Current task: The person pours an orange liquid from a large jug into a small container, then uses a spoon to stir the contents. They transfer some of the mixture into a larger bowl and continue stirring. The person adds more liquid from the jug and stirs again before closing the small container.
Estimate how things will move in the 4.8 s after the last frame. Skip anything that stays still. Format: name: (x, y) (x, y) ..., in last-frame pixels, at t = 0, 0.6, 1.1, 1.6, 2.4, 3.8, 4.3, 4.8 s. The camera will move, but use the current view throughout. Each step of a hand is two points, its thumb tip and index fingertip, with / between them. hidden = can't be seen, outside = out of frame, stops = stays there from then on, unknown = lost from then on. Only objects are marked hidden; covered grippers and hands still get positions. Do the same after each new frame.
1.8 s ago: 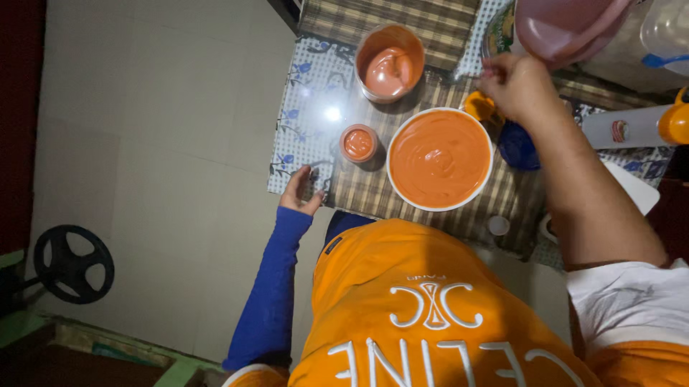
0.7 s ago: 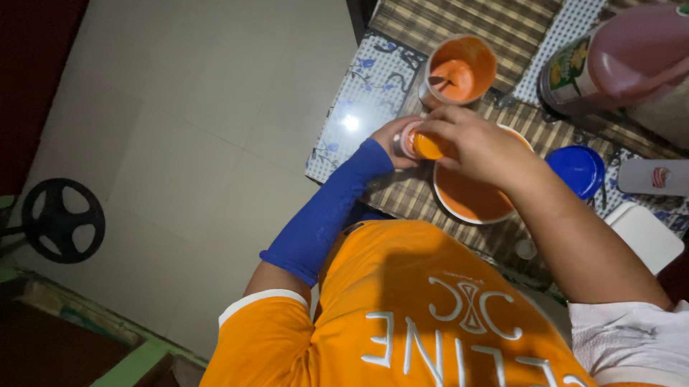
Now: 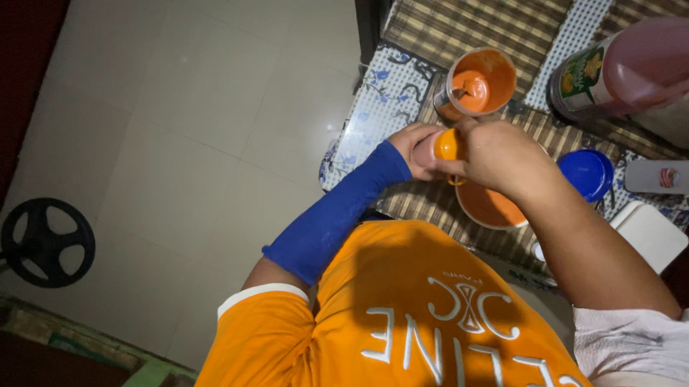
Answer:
sauce-filled squeeze bottle: (426, 152) (446, 130) (436, 243) (472, 242) outside hidden outside outside
orange bottle cap with loop: (449, 145) (475, 104) (494, 221) (535, 235) outside hidden hidden hidden
empty translucent squeeze bottle: (658, 177) (658, 177) (658, 177) (658, 177) (658, 177) (648, 177) (544, 166) (479, 225)
orange bottle cap with loop: outside outside outside outside outside outside (635, 151) (539, 188)
left hand: (439, 179)/(444, 131) (469, 148)/(453, 88) (443, 248)/(500, 216) (467, 259)/(525, 219) (463, 199)/(485, 163) (408, 179)/(409, 155) (495, 217)/(498, 146) (455, 264)/(501, 218)
right hand: (437, 173)/(461, 135) (553, 169)/(529, 74) (595, 331)/(560, 151) (539, 292)/(525, 182) outside (669, 178)/outside (583, 179)/(674, 114) (572, 190)/(547, 88)

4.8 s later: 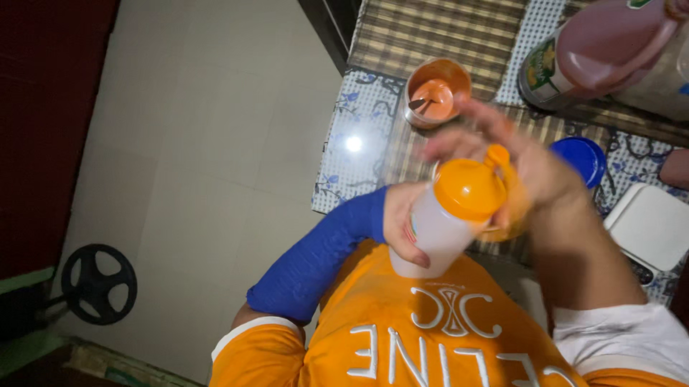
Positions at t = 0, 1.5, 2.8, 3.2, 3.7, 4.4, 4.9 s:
empty translucent squeeze bottle: (433, 230) (348, 145) stops
orange bottle cap with loop: (470, 189) (513, 124) (508, 92) stops
wide white tub of orange sauce: (473, 173) (473, 173) (464, 174) (449, 129) (383, 32) (343, 14) (352, 24)
metal spoon: (421, 103) (421, 103) (421, 103) hidden hidden hidden (478, 61)
left hand: (422, 270)/(462, 219) (354, 188)/(337, 175) (404, 189)/(407, 169) (370, 156)/(378, 124) (304, 68)/(325, 33) (278, 42)/(296, 18) (291, 43)/(302, 17)
right hand: (497, 188)/(464, 94) (536, 144)/(528, 117) (547, 174)/(505, 144) (564, 132)/(496, 88) outside (413, 102)/(418, 88) (523, 77)/(517, 84)

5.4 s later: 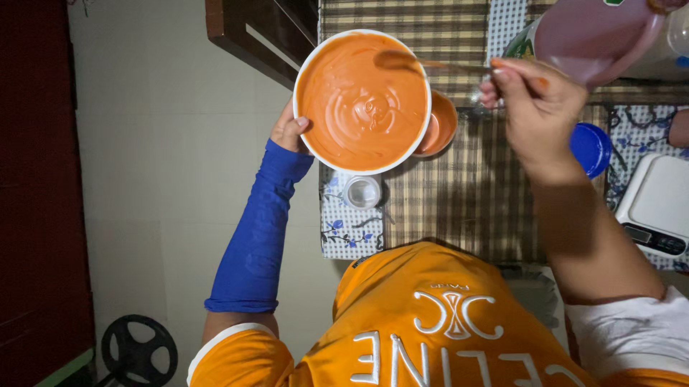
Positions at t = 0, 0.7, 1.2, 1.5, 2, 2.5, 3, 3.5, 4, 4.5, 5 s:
wide white tub of orange sauce: (362, 102) (364, 103) (363, 100) (362, 97) (367, 99) (365, 95) (363, 85) (356, 79) (359, 85) (367, 84) (360, 78)
metal spoon: (444, 67) (451, 90) (462, 108) (462, 111) (433, 54) (450, 88) (464, 110) (464, 137) (471, 107) (463, 95) (465, 138)
left hand: (303, 122)/(307, 89) (305, 119)/(308, 87) (304, 117)/(303, 83) (305, 117)/(304, 82) (308, 118)/(308, 81) (307, 116)/(305, 79) (304, 109)/(302, 71) (298, 105)/(296, 69) (305, 111)/(301, 73) (311, 111)/(308, 73) (305, 109)/(302, 72)
right hand: (502, 70)/(496, 66) (498, 92)/(487, 89) (512, 117)/(504, 113) (521, 125)/(516, 122) (483, 53)/(477, 53) (501, 83)/(493, 84) (523, 112)/(514, 111) (525, 145)/(522, 147) (545, 120)/(542, 117) (525, 104)/(516, 107) (522, 149)/(517, 149)

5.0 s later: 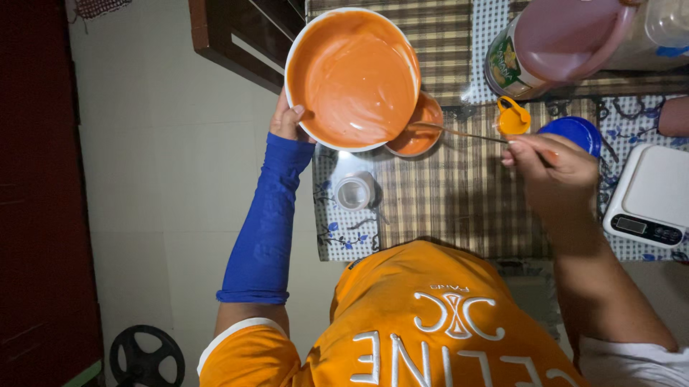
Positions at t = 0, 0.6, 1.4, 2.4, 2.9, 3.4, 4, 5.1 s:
wide white tub of orange sauce: (352, 80) (358, 91) (362, 72) (335, 87) (351, 109) (348, 78) (347, 46) (359, 44)
metal spoon: (460, 133) (470, 89) (455, 128) (469, 112) (476, 95) (461, 122) (427, 112) (427, 112)
large banana ketchup jug: (560, 43) (560, 43) (560, 43) (560, 43) (560, 43) (560, 43) (560, 43) (591, 14)
left hand: (299, 113)/(295, 77) (297, 115)/(303, 80) (309, 103)/(309, 72) (277, 102)/(304, 80) (292, 106)/(320, 88) (292, 97)/(311, 79) (306, 74)/(304, 51) (338, 106)/(323, 64)
right hand: (516, 142)/(510, 142) (521, 83)/(515, 87) (506, 126)/(500, 124) (530, 109)/(521, 109) (535, 82)/(528, 87) (524, 111)/(515, 115) (499, 132)/(526, 97) outside/(663, 15)

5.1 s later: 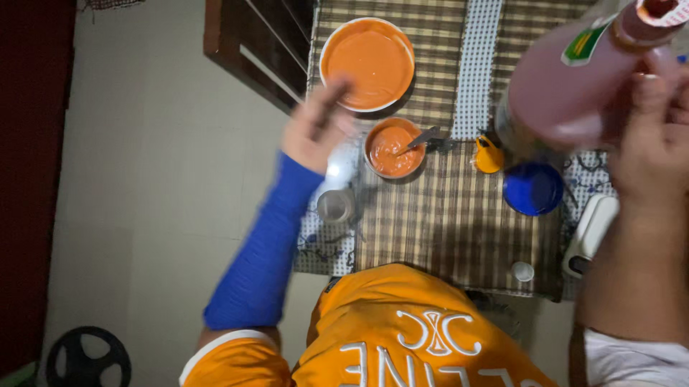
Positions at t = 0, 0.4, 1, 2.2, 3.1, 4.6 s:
large banana ketchup jug: (576, 84) (515, 221) (483, 248) (483, 257) (472, 232) (506, 139)
left hand: (344, 127)/(336, 86) (485, 259)/(483, 183) (461, 260)/(478, 240) (462, 259)/(480, 248) (454, 249)/(446, 207) (390, 196)/(326, 172)
right hand: (644, 82)/(632, 94) (498, 139)/(509, 119) (472, 241)/(495, 174) (481, 246)/(506, 176) (499, 255)/(499, 176) (534, 132)/(566, 125)

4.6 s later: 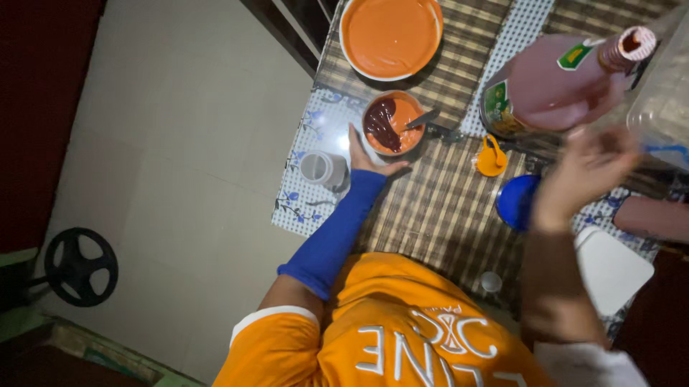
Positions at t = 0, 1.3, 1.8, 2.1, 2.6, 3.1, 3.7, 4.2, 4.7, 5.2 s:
clear plastic mixing container: (393, 124) (435, 200) (435, 245) (432, 247) (433, 257) (434, 262) (432, 258) (435, 261) (439, 266) (443, 263)
metal spoon: (419, 121) (438, 224) (444, 248) (463, 264) (454, 266) (468, 252) (426, 287) (471, 268) (437, 286) (480, 261)
left hand: (407, 167)/(350, 126) (441, 210)/(404, 156) (434, 254)/(413, 185) (430, 261)/(415, 183) (427, 269)/(416, 186) (425, 275)/(417, 189) (426, 272)/(415, 187) (425, 273)/(417, 185) (427, 274)/(423, 187) (427, 275)/(427, 186)
right hand: (578, 128)/(614, 126) (455, 221)/(458, 213) (449, 224)/(451, 215) (475, 251)/(481, 243) (469, 260)/(467, 250) (486, 252)/(485, 233) (450, 279)/(444, 264) (478, 257)/(476, 245) (471, 267)/(463, 250) (482, 252)/(476, 235)

